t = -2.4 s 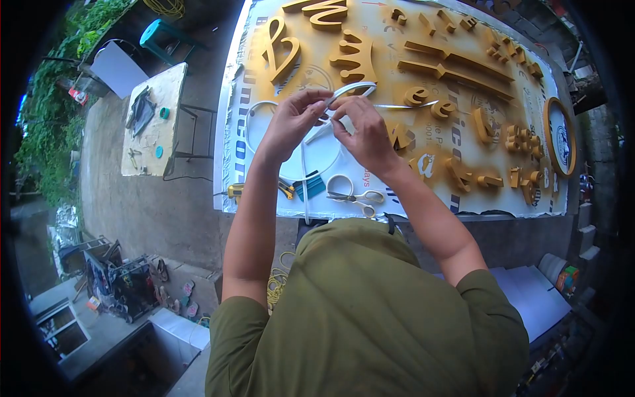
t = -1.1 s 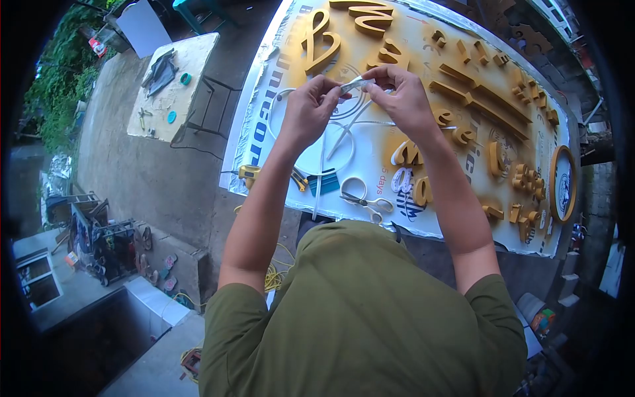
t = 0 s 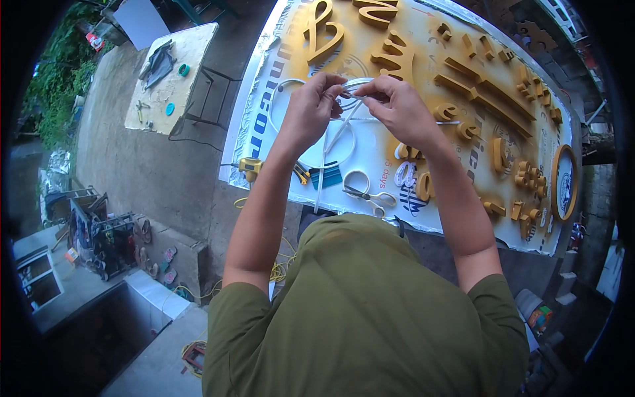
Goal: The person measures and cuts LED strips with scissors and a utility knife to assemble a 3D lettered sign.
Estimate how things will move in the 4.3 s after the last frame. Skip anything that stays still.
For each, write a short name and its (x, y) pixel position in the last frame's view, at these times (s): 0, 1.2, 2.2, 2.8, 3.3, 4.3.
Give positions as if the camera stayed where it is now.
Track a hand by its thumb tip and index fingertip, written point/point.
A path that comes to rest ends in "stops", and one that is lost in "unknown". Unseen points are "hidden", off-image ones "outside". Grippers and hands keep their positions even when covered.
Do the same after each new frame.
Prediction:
white flexible LED strip: (350, 87) (341, 95) (342, 110) (339, 117) stops
left hand: (339, 85)/(345, 84) (332, 100)/(333, 98) (338, 112)/(334, 107) (333, 117)/(331, 114) (332, 117)/(332, 114) (334, 108)/(335, 105)
right hand: (366, 101)/(358, 94) (351, 97)/(351, 91) (346, 104)/(350, 99) (344, 112)/(349, 109) (346, 115)/(350, 111) (342, 134)/(342, 125)

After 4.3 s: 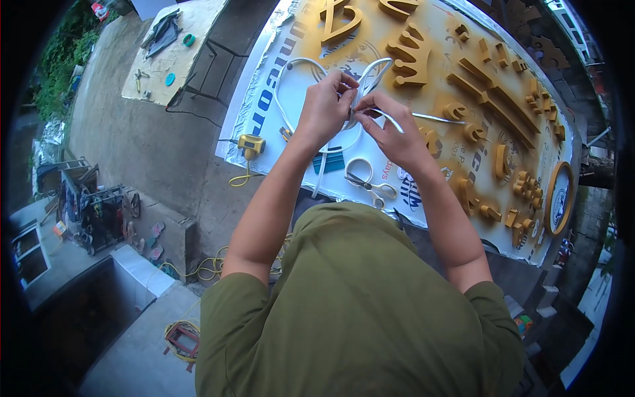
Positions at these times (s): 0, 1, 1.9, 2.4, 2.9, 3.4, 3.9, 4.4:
white flexible LED strip: (357, 99) (360, 96) (363, 116) (366, 125) stops
left hand: (353, 91)/(354, 88) (352, 92)/(350, 90) (355, 125)/(356, 116) (360, 133)/(360, 125) stops
right hand: (360, 119)/(361, 109) (368, 115)/(372, 107) (383, 104)/(386, 103) (372, 121)/(374, 120) (372, 124)/(377, 122) (374, 123)/(379, 122) (374, 126)/(379, 123) (368, 131)/(374, 130)

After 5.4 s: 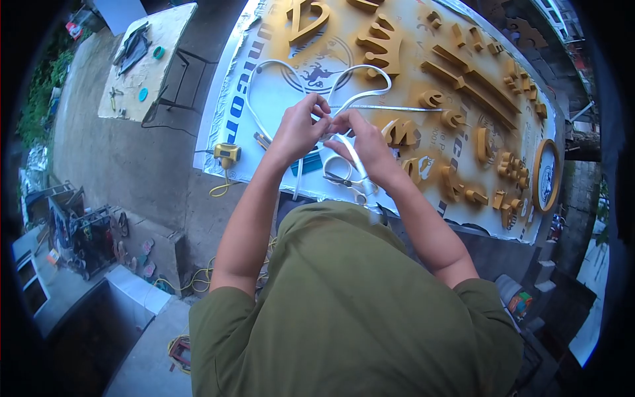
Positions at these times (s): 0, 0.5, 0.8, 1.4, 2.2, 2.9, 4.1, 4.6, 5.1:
white flexible LED strip: (333, 117) (331, 123) (334, 121) (335, 127) (329, 130) (324, 131) (321, 131) (341, 130) (351, 134)
left hand: (329, 118)/(324, 113) (328, 116)/(323, 109) (328, 122)/(325, 112) (325, 133)/(327, 127) (323, 128)/(320, 127) (319, 108)/(318, 107) (305, 106)/(312, 99) (326, 114)/(320, 110) (358, 159)/(360, 146)
right hand: (332, 139)/(339, 126) (336, 142)/(337, 134) (338, 134)/(342, 128) (343, 128)/(350, 123) (340, 139)/(346, 136) (338, 156)/(340, 149) (360, 159)/(370, 151) (374, 125)/(382, 119) (417, 82)/(415, 81)

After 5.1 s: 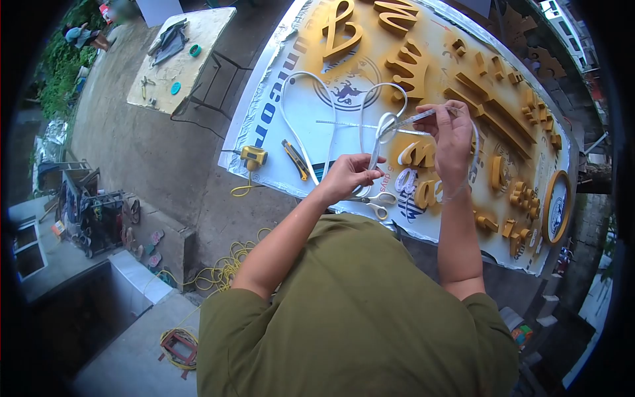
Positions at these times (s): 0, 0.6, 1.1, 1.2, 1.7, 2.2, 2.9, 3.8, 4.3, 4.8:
white flexible LED strip: (376, 149) (367, 151) (373, 158) (373, 159) (371, 157) (374, 158) (369, 159) (370, 166) stops
left hand: (380, 173)/(383, 162) (360, 165)/(363, 156) (366, 171)/(367, 165) (366, 171)/(366, 167) (362, 165)/(358, 162) (371, 163)/(366, 163) (362, 157)/(360, 164) (366, 163)/(367, 165) (366, 183)/(361, 173) (359, 176)/(360, 172)
right hand: (439, 105)/(437, 105) (380, 144)/(382, 138) (384, 146)/(386, 143) (385, 146)/(387, 143) (387, 145)/(390, 142) (388, 149)/(389, 146) (385, 152)/(385, 148) (378, 166)/(383, 161) (381, 165)/(387, 160) (377, 168)/(385, 158)

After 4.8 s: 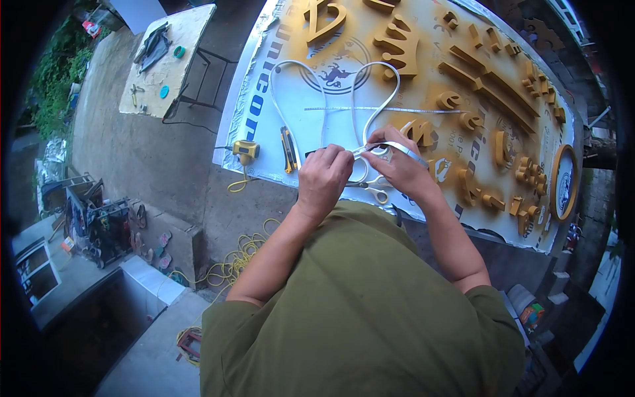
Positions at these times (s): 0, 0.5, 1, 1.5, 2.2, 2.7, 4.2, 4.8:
left hand: (348, 163)/(348, 159) (349, 156)/(350, 152) (348, 153)/(350, 147) (349, 152)/(350, 145) (348, 155)/(351, 151) (349, 163)/(357, 153) (351, 169)/(346, 160) (343, 166)/(342, 162)
right hand: (366, 153)/(375, 142) (364, 146)/(369, 146) (363, 145)/(369, 144) (365, 140)/(370, 139) (368, 142)/(372, 140) (361, 146)/(364, 141) (369, 149)/(377, 149) (366, 148)/(374, 148)

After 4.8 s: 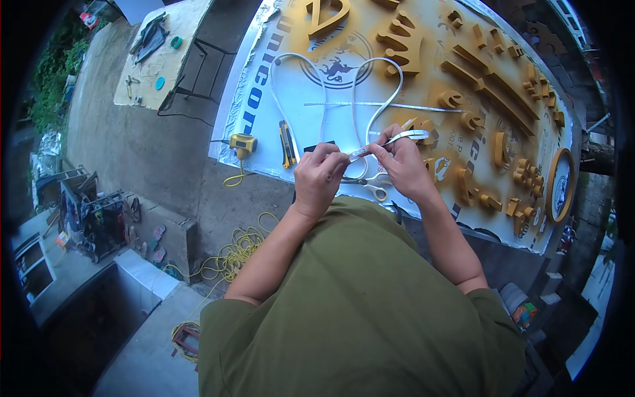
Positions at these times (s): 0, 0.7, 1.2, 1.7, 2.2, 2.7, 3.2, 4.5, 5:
white flexible LED strip: (358, 153) (353, 154) (354, 158) (354, 159) (356, 159) (351, 157) (345, 150) (350, 131) (349, 115)
left hand: (346, 164)/(345, 161) (348, 165)/(336, 158) (345, 167)/(341, 162) (348, 165)/(343, 160) (352, 166)/(345, 161) (344, 164)/(339, 153) (315, 138)/(310, 139) (331, 122)/(324, 124) (328, 132)/(330, 113)
right hand: (370, 147)/(378, 147) (377, 143)/(382, 144) (364, 162)/(372, 147) (362, 160)/(369, 159) (364, 158)/(371, 155) (390, 128)/(388, 129) (462, 107)/(453, 108) (440, 112)/(432, 115) (444, 112)/(439, 119)

